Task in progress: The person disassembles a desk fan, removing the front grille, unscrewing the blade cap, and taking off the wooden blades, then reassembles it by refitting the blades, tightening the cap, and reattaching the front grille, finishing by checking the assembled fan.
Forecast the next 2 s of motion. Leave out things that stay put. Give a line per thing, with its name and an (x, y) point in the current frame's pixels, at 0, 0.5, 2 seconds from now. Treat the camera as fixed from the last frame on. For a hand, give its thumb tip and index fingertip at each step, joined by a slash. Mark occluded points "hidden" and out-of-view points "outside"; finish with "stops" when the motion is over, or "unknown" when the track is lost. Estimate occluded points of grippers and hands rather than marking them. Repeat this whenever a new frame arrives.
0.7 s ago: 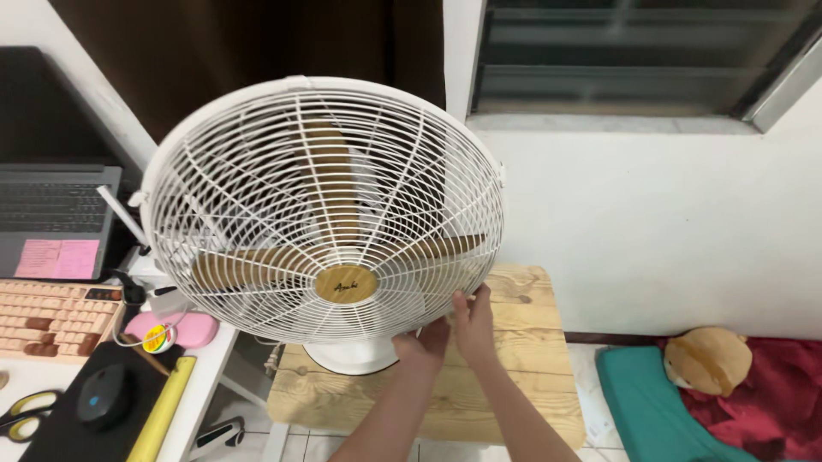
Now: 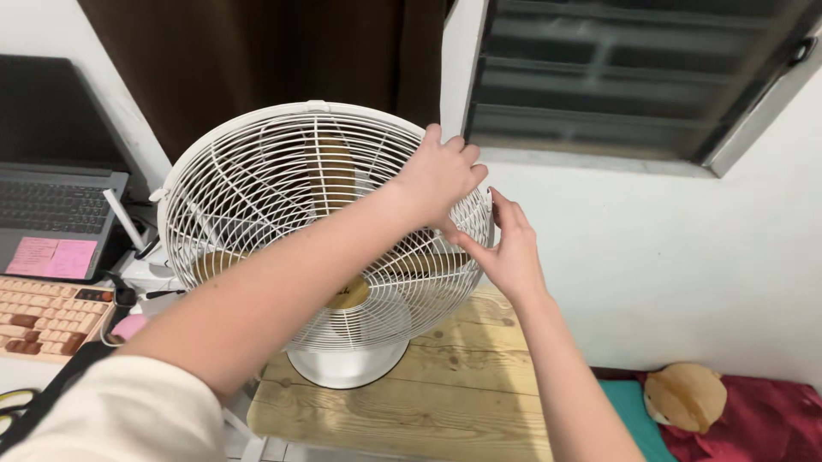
left hand: (446, 244)/(470, 170) (424, 244)/(473, 177) (358, 195)/(322, 87)
right hand: (456, 236)/(494, 189) (451, 237)/(487, 203) (381, 196)/(386, 98)

